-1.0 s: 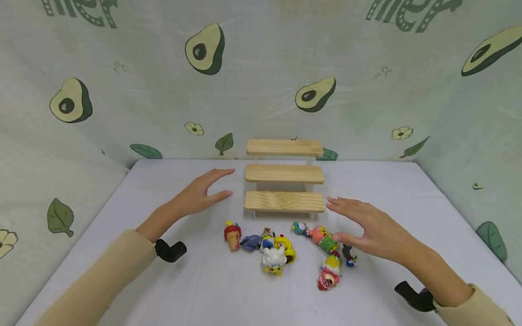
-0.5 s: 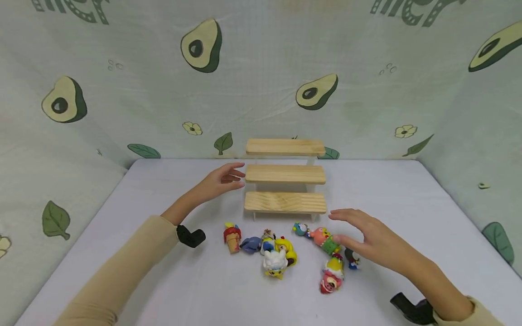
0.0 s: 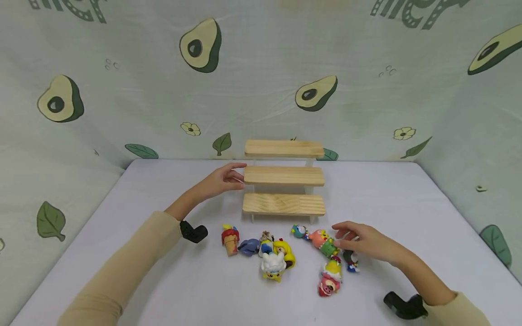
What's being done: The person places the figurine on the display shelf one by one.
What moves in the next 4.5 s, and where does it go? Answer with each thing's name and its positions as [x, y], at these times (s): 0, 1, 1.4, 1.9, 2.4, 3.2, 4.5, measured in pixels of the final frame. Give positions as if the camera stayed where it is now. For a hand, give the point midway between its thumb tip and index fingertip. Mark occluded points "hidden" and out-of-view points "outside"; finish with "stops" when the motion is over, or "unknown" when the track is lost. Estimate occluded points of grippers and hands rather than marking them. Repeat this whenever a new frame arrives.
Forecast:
pink-hooded figurine in green outfit: [323, 242] [323, 242] [323, 241] [322, 241] [323, 238] [310, 213] [266, 195]
right hand: [335, 240] [329, 246] [329, 247] [328, 249] [328, 243] [315, 217] [268, 199]

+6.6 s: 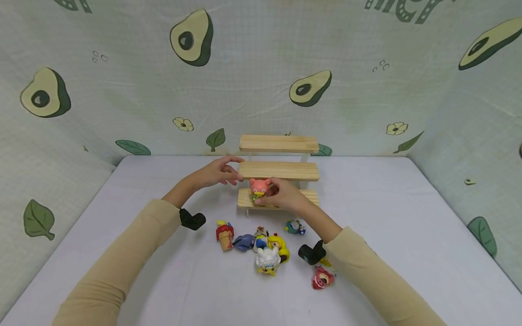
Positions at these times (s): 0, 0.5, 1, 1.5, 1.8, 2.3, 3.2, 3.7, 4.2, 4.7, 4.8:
right hand: [259, 197] [258, 198] [258, 198] [259, 199] [259, 198] [259, 198] [276, 202] [292, 214] [325, 226] [347, 237] [349, 241]

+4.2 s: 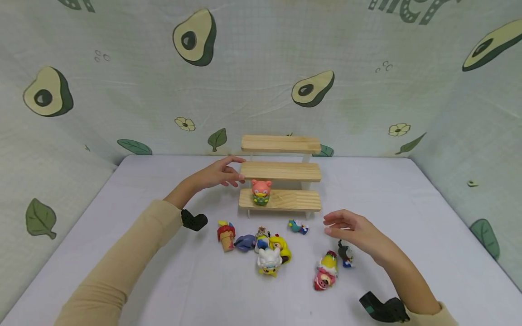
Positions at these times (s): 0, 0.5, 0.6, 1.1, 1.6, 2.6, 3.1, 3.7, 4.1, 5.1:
dark grey Kuromi figurine: [346, 255] [346, 255] [346, 255] [346, 255] [345, 255] [343, 241] [332, 223] [317, 208] [302, 198] [283, 195]
right hand: [327, 227] [349, 238] [351, 243] [348, 254] [349, 255] [346, 242] [336, 224] [320, 208] [305, 200] [285, 194]

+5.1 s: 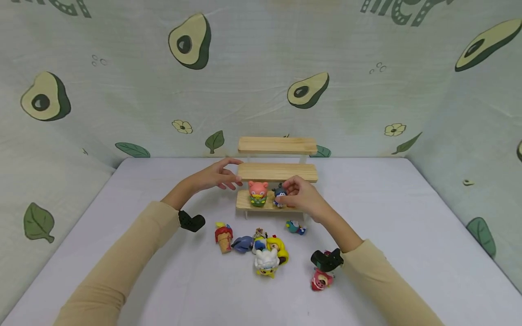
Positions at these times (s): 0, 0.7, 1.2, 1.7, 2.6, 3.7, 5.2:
right hand: [281, 195] [277, 197] [280, 195] [280, 194] [281, 194] [284, 193] [319, 261]

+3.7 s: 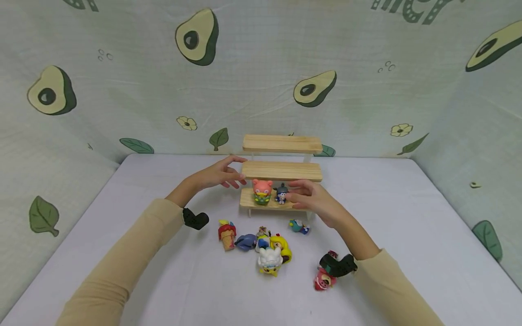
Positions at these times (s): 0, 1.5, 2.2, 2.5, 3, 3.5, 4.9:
pink bear cupcake figurine: [325, 276] [325, 273] [327, 270] [327, 270] [326, 270] [324, 266] [320, 195]
right hand: [289, 191] [322, 260] [328, 274] [329, 274] [330, 273] [327, 266] [327, 193]

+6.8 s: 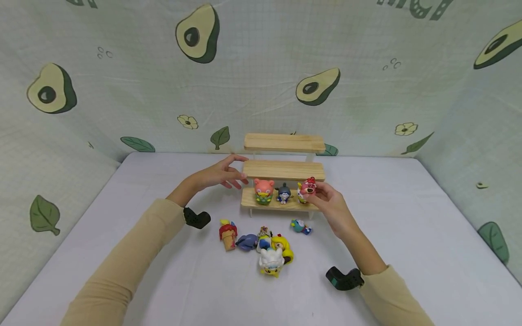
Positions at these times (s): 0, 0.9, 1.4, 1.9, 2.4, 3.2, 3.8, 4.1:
right hand: [309, 191] [308, 193] [308, 193] [309, 193] [308, 194] [320, 192] [328, 181] [326, 172]

